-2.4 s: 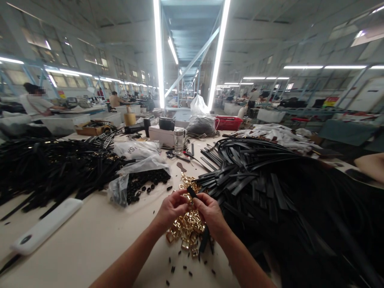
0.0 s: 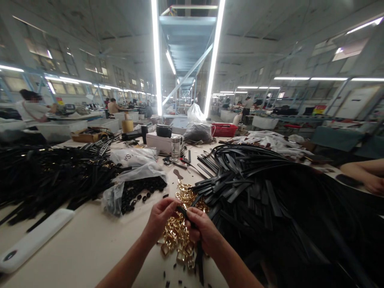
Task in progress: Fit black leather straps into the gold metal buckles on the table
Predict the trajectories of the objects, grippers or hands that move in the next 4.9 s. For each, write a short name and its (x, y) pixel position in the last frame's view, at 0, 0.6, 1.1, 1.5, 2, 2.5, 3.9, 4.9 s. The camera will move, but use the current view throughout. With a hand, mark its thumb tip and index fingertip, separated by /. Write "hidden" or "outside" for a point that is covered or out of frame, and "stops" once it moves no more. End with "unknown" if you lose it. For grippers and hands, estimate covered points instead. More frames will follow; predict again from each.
gold metal buckle: (179, 207) (181, 212) (181, 214) (182, 217) (183, 219) (183, 217) stops
left hand: (176, 203)/(179, 204) (180, 210)/(181, 205) (180, 210)/(181, 206) (183, 213)/(183, 209) (185, 218)/(183, 215) (183, 213)/(182, 212) (181, 210)/(181, 207) (182, 211)/(180, 211)
right hand: (187, 210)/(188, 216) (186, 215)/(187, 222) (187, 222)/(189, 230) (184, 222)/(183, 229) (184, 222)/(189, 233) (187, 219)/(187, 226) (187, 217)/(185, 221) (185, 217)/(187, 222)

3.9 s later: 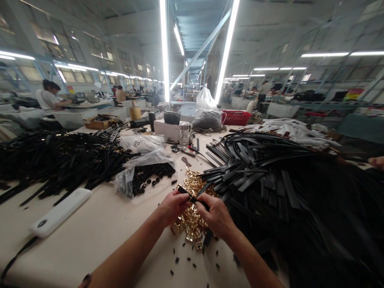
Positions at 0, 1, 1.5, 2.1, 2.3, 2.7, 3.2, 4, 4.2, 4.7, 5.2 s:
black leather strap: (194, 200) (189, 198) (189, 199) (195, 202) (192, 206) (194, 207) (195, 195) (203, 177) (200, 178) (194, 184) (192, 185)
gold metal buckle: (191, 199) (192, 200) (193, 202) (196, 203) (196, 205) (195, 205) (194, 196) (203, 193) (202, 195) (198, 199) (193, 197)
left hand: (190, 196)/(190, 193) (192, 197)/(190, 197) (193, 203)/(189, 200) (193, 199)/(195, 196) (195, 204)/(194, 203) (195, 205)/(191, 206) (194, 199)/(194, 199) (164, 176)/(165, 176) (157, 181)/(158, 181) (165, 179)/(164, 182) (190, 192)/(186, 195)
right hand: (197, 203)/(195, 207) (195, 203)/(196, 208) (194, 206)/(196, 212) (197, 202)/(201, 209) (197, 202)/(201, 211) (206, 196)/(204, 197) (195, 199)/(192, 193) (206, 191)/(203, 194) (203, 192)/(201, 196) (198, 195)/(197, 200) (195, 197)/(194, 203)

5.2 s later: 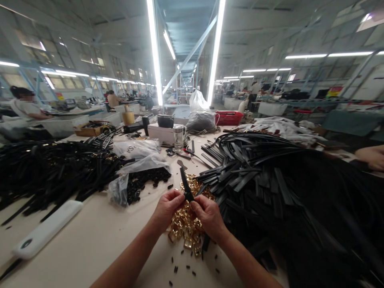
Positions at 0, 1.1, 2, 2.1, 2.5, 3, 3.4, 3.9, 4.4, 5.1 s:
black leather strap: (187, 190) (188, 190) (178, 196) (181, 196) (183, 194) (160, 179) (118, 163) hidden hidden hidden
left hand: (185, 197)/(182, 200) (188, 202)/(187, 200) (188, 200)/(189, 200) (188, 198)/(189, 202) (189, 199)/(192, 201) (156, 175)/(156, 178) (117, 163)/(119, 162) (177, 191)/(174, 184) (178, 191)/(183, 193) (175, 190)/(174, 187)
right hand: (191, 202)/(191, 208) (192, 202)/(190, 206) (193, 205)/(192, 211) (192, 205)/(191, 212) (192, 203)/(191, 208) (196, 201)/(193, 198) (213, 189)/(209, 187) (200, 197)/(193, 193) (196, 206)/(187, 204) (203, 193)/(203, 185)

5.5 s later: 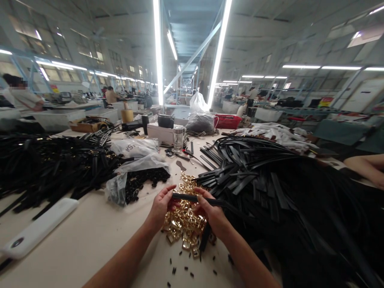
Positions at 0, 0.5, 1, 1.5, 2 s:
black leather strap: (195, 199) (194, 199) (187, 197) (193, 203) (194, 206)
left hand: (174, 191)/(175, 187) (176, 193)/(176, 187) (176, 193)/(176, 187) (182, 198)/(183, 189) (185, 201)/(187, 193)
right hand: (198, 197)/(196, 190) (201, 194)/(197, 191) (193, 206)/(190, 204) (191, 206)/(190, 200) (193, 207)/(193, 209)

